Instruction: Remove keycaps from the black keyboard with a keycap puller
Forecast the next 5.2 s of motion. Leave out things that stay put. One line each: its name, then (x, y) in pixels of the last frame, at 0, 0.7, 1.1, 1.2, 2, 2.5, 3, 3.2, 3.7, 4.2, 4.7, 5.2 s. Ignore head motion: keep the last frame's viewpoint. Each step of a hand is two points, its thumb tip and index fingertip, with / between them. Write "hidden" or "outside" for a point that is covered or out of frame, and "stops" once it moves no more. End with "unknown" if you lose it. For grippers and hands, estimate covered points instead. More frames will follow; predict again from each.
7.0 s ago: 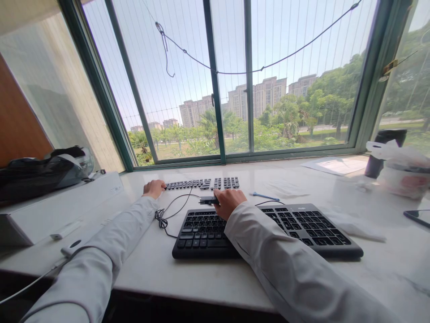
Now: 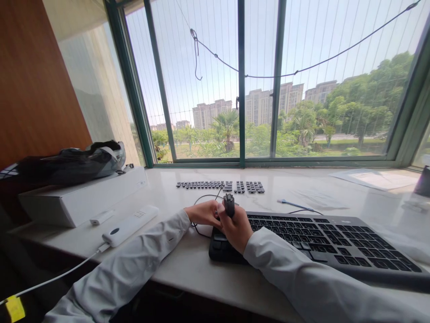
black keycap puller tool: (229, 207) (241, 196) (244, 194) (248, 193) (240, 193) (237, 197) (232, 205) stops
small black keycap: hidden hidden (231, 220) (231, 216) (229, 202) (226, 198) stops
left hand: (227, 232)/(228, 225) (229, 230)/(230, 227) (230, 231)/(232, 226) (230, 231)/(233, 223) (229, 202)/(229, 200) (229, 203)/(227, 195) (228, 198)/(224, 196) (228, 197)/(226, 198) (227, 196)/(227, 200) (228, 199)/(228, 199) (229, 202)/(227, 196) (228, 200)/(224, 197)
right hand: (219, 205)/(222, 218) (226, 194)/(232, 209) (230, 191)/(237, 207) (232, 189)/(240, 204) (234, 194)/(236, 195) (236, 199)/(232, 196) (237, 207)/(228, 195) (237, 206)/(229, 197) (237, 205)/(229, 198) (239, 208)/(231, 198) (237, 207)/(232, 198) (235, 203)/(232, 198)

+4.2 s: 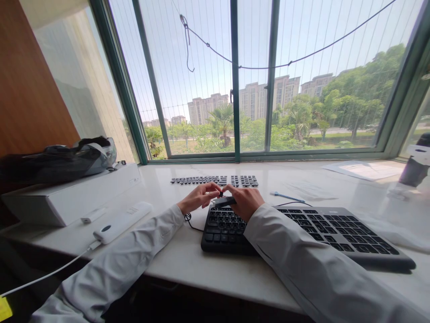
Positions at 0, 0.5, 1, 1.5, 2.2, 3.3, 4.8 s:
small black keycap: (221, 193) (222, 194) (221, 191) (221, 192) (220, 192) (223, 199) (178, 180)
left hand: (221, 193)/(221, 193) (221, 196)/(220, 190) (220, 194)/(217, 191) (220, 194)/(218, 190) (221, 197)/(219, 191) (223, 202)/(221, 198) (179, 182)/(176, 180)
right hand: (231, 201)/(224, 193) (230, 201)/(225, 192) (228, 197)/(225, 192) (230, 198)/(225, 193) (228, 199)/(224, 194) (229, 203)/(225, 198) (232, 209)/(228, 202)

